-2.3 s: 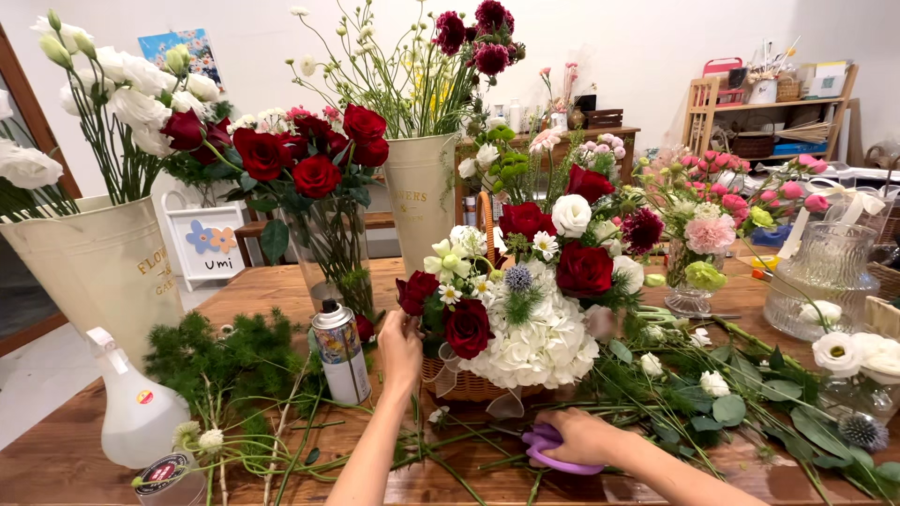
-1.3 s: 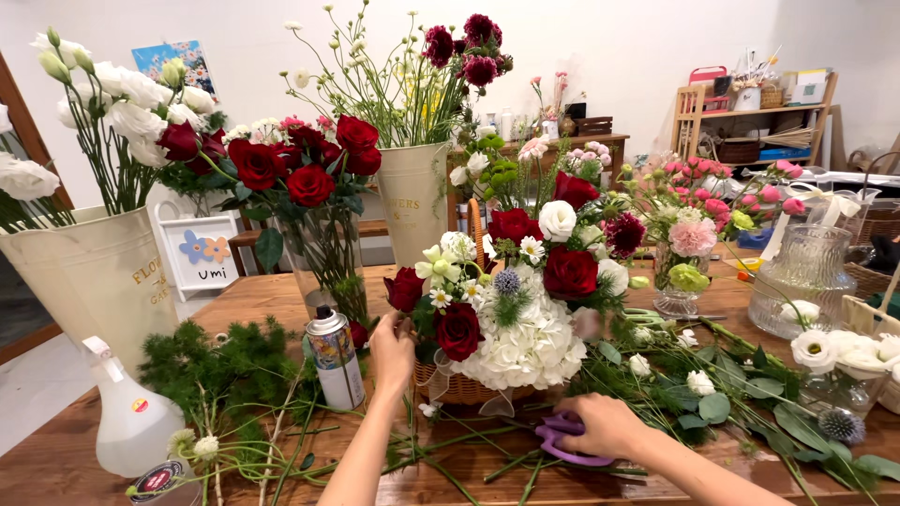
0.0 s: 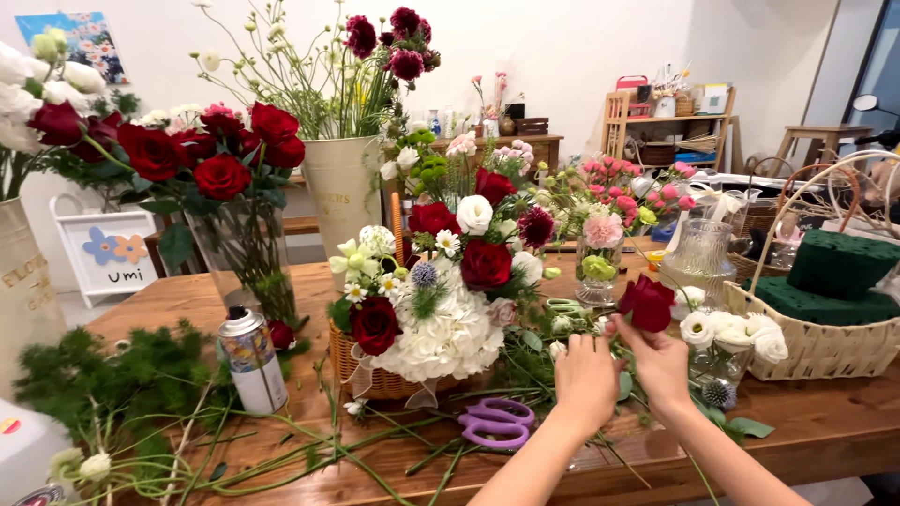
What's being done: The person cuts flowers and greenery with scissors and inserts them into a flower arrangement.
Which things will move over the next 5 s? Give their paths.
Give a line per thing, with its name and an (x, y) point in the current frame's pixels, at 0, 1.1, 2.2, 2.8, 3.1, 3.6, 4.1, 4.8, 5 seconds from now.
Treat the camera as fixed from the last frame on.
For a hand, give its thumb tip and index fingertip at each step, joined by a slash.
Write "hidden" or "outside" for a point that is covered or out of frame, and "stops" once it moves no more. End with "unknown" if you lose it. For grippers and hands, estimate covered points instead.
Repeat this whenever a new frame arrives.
dark red rose: (645, 304) (563, 378) (559, 401) (574, 371) (583, 305) (599, 328) (600, 339) (611, 339) (609, 340)
left hand: (624, 359)/(603, 344) (534, 404)/(530, 382) (536, 382)/(558, 371) (547, 370)/(579, 361) (564, 318)/(590, 295) (582, 352)/(599, 345) (631, 377)/(630, 339) (590, 345)/(604, 338) (610, 349)/(615, 351)
right hand: (618, 323)/(613, 322) (558, 406)/(557, 425) (554, 432)/(545, 427) (567, 401)/(569, 391) (569, 324)/(579, 323) (590, 348)/(588, 338) (588, 363)/(590, 366) (597, 360)/(596, 349) (605, 375)/(599, 367)

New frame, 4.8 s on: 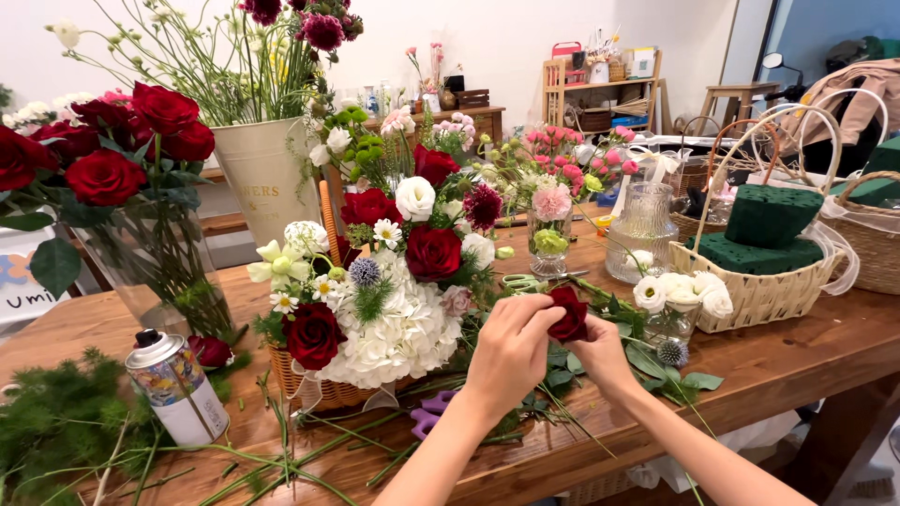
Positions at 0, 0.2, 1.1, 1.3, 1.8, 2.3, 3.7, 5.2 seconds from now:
dark red rose: (565, 313) (564, 314) (560, 318) (570, 330) (568, 320) (575, 318) (233, 297) (255, 345)
left hand: (545, 324)/(559, 316) (565, 326)/(571, 327) (540, 334)/(569, 328) (562, 341)/(569, 343) (551, 307)/(569, 303) (516, 319)/(527, 301) (269, 338)/(273, 342) (263, 370)/(269, 371)
right hand: (553, 334)/(551, 323) (562, 347)/(556, 340) (548, 338)/(553, 339) (549, 339)/(556, 344) (546, 341)/(548, 337) (544, 338)/(540, 322) (455, 432)/(429, 398) (441, 424)/(424, 395)

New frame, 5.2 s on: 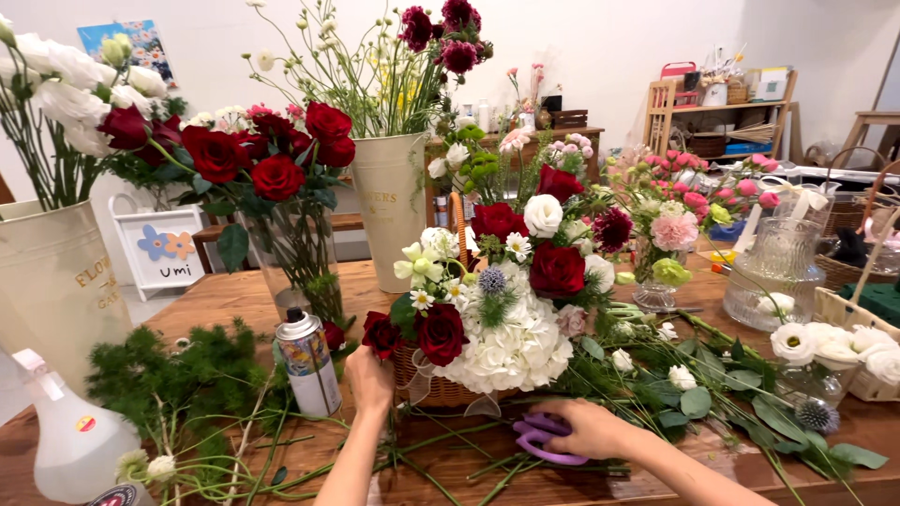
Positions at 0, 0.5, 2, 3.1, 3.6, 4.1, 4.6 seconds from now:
purple scissors: (541, 436) (591, 430) (568, 435) (519, 437) (504, 436) (414, 429) (368, 438)
dark red rose: (381, 335) (380, 336) (368, 364) stops
large red rose: (332, 335) (332, 335) (332, 335) (318, 335) (294, 288) (267, 312) (257, 376)
aerosol spray can: (307, 364) (307, 364) (307, 347) (346, 322) stops
left hand: (378, 359)/(383, 361) (375, 357)/(381, 361) (341, 365)/(295, 372) (308, 393)/(304, 394) (293, 343)/(300, 346) (316, 350)/(318, 356) (327, 376)/(329, 381)
right hand: (546, 442)/(527, 410) (589, 435)/(568, 408) (564, 447)/(549, 419) (513, 451)/(509, 439) (498, 449)/(496, 413) (402, 439)/(409, 419) (353, 397)/(353, 451)

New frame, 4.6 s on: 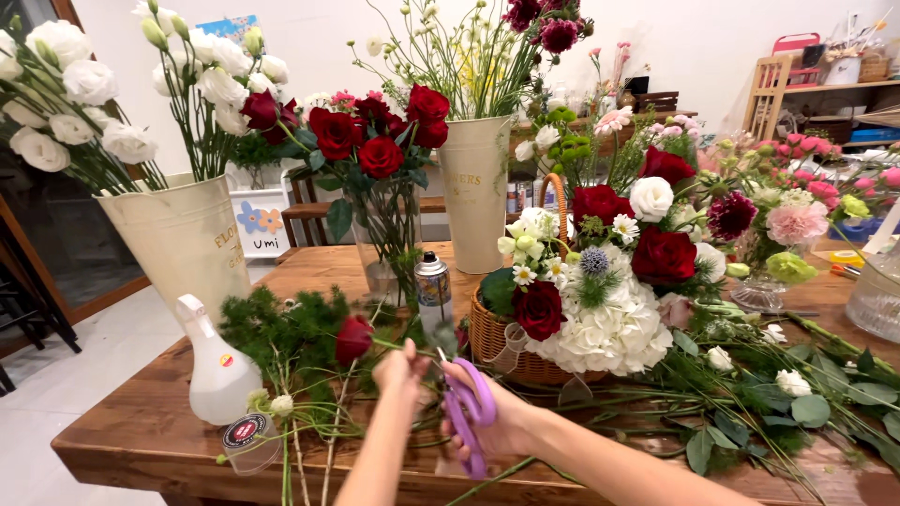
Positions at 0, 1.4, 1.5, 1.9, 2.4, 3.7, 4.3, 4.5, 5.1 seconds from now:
purple scissors: (463, 402) (589, 433) (588, 432) (591, 432) (599, 435) stops
large red rose: (353, 339) (471, 306) (473, 310) (472, 302) (466, 292) stops
left hand: (412, 345)/(414, 350) (461, 337)/(464, 347) (464, 330)/(465, 342) (466, 328)/(469, 335) (481, 319)/(484, 323) (468, 320)/(468, 337) (460, 330)/(461, 340) (461, 329)/(461, 340) (481, 305)/(484, 315)
right hand: (444, 365)/(443, 413) (589, 448)/(577, 407) (590, 446)/(576, 404) (596, 449)/(578, 402) (609, 455)/(581, 404) (607, 458)/(579, 407) (599, 434)/(595, 383) (597, 444)/(588, 388) (605, 444)/(594, 389)

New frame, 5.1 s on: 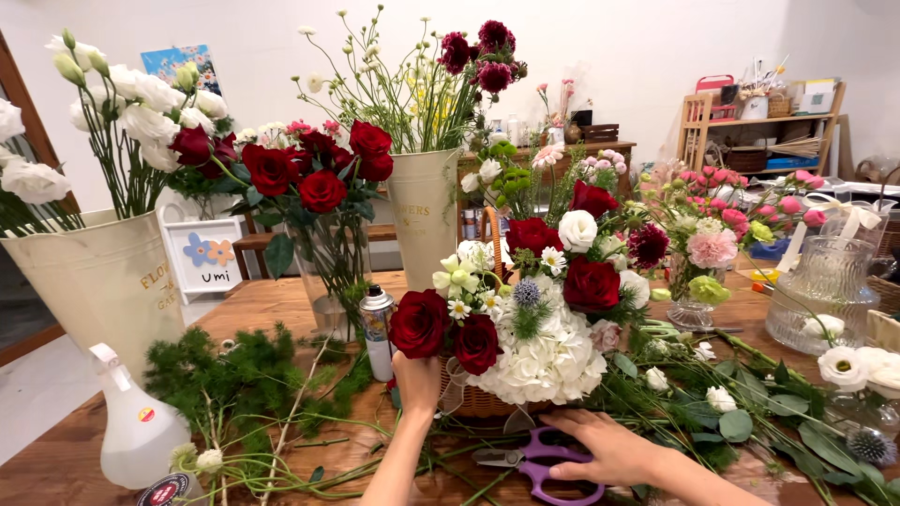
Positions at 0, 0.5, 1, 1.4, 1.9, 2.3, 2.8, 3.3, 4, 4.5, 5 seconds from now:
dark red rose: hidden hidden hidden hidden hidden hidden hidden hidden (404, 373) (401, 373) (351, 282)
left hand: (428, 337)/(431, 347) (426, 354)/(429, 359) (424, 359)/(424, 356) (427, 355)/(426, 360) (427, 345)/(430, 336) (430, 351)/(432, 346) (431, 355)/(430, 355) (429, 359)/(428, 331) (417, 347)/(406, 293) (394, 409)/(387, 401) (365, 333)/(366, 329)
right hand: (550, 472)/(539, 416) (549, 479)/(537, 422) (550, 479)/(537, 424) (548, 480)/(535, 425) (551, 480)/(537, 424) (549, 481)/(537, 427) (550, 478)/(536, 422) (561, 475)/(546, 415) (585, 477)/(567, 416) (591, 492)/(588, 474) (588, 491)/(579, 466)

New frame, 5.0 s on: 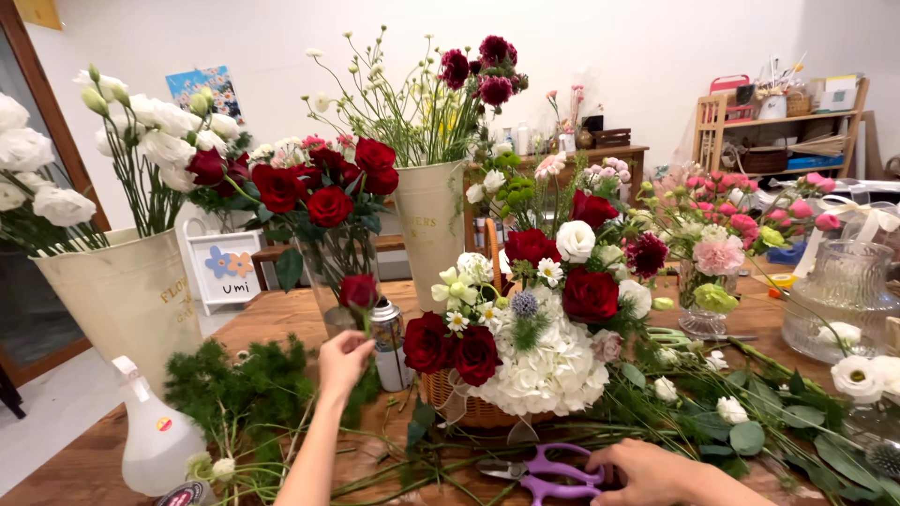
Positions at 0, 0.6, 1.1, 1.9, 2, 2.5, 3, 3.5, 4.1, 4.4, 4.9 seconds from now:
dark red rose: (359, 292) (409, 272) (406, 274) (424, 289) (421, 295) (418, 301) (416, 290) (403, 272) (412, 283) (417, 287) (421, 293)
left hand: (373, 342)/(374, 339) (442, 300)/(438, 293) (444, 299)/(438, 304) (446, 308)/(435, 313) (444, 313)/(438, 312) (439, 313)/(421, 327) (443, 310)/(439, 295) (435, 301)/(427, 297) (442, 307)/(431, 306) (443, 309)/(434, 307) (439, 320)/(431, 310)
right hand: (594, 502)/(586, 476) (592, 495)/(577, 485) (592, 502)/(581, 480) (594, 503)/(587, 474) (594, 502)/(587, 474) outside/(590, 474) (596, 491)/(590, 469) (650, 465)/(647, 448) (638, 463)/(635, 450) stops

